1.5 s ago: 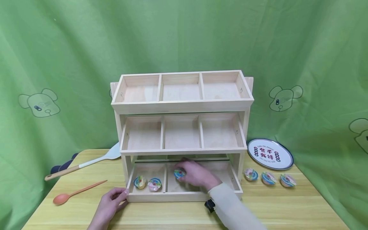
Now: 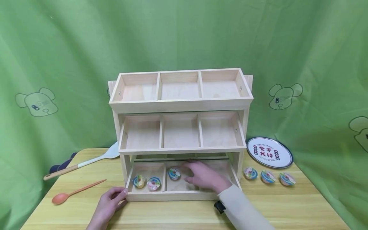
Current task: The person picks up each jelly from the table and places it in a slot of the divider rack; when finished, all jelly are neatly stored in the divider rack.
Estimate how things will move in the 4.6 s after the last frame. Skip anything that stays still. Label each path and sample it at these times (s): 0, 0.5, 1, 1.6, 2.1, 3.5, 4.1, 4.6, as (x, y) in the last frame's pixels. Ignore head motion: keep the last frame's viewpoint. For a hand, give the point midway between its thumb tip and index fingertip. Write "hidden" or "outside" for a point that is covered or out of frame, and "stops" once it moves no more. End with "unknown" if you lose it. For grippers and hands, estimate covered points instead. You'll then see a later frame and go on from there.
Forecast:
right hand: (192, 171) (197, 174) (205, 177) (216, 180) (230, 183) (279, 178) (289, 175) (288, 174)

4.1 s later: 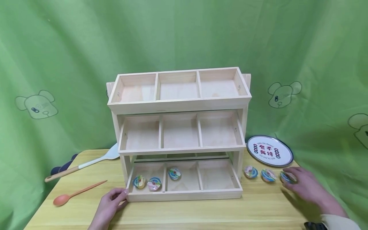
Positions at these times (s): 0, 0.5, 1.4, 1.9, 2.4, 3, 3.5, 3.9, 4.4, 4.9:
colorful jelly cup: (287, 178) (286, 178) (290, 184) (278, 187) (268, 188) (257, 188) (246, 186) (237, 185) (227, 183) (218, 182)
right hand: (290, 173) (288, 173) (292, 180) (280, 184) (268, 187) (258, 186) (247, 187) (239, 186) (230, 184) (222, 182)

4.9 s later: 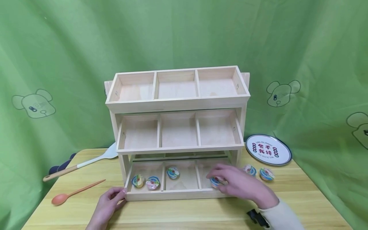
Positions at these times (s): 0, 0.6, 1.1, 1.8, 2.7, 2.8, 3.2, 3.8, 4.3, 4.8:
colorful jelly cup: (216, 181) (201, 179) (192, 179) (185, 182) stops
right hand: (220, 181) (203, 179) (196, 179) (190, 181) (190, 181) (191, 180) (197, 177) (210, 176) (222, 179) (230, 181)

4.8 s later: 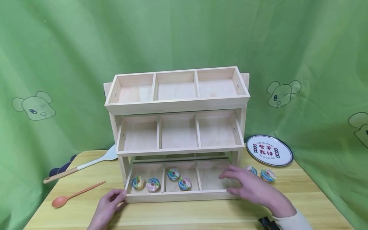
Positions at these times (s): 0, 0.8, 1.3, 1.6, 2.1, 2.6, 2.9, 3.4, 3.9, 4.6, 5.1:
colorful jelly cup: (268, 176) (268, 176) (268, 176) (268, 176) (267, 175) (270, 181) (268, 183) (262, 185) (256, 186) (241, 185) (231, 182)
right hand: (231, 182) (258, 176) (266, 173) (268, 172) (269, 172) (273, 178) (271, 181) (264, 183) (259, 184) (244, 185) (234, 182)

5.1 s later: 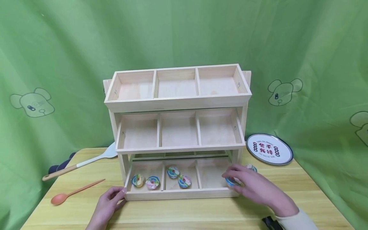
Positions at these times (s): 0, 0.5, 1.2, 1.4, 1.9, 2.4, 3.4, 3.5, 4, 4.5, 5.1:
colorful jelly cup: (232, 181) (222, 178) (210, 174) (208, 174) stops
right hand: (234, 181) (224, 178) (215, 174) (212, 173) (211, 171) (210, 170) (225, 173) (228, 175) (245, 175) (254, 174) (255, 170)

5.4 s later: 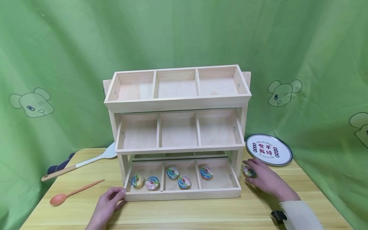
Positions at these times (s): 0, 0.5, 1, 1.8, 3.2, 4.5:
colorful jelly cup: (249, 171) (248, 171) (254, 176) (260, 182) (226, 180) (220, 180)
right hand: (252, 170) (252, 171) (257, 175) (260, 182) (228, 178) (225, 180)

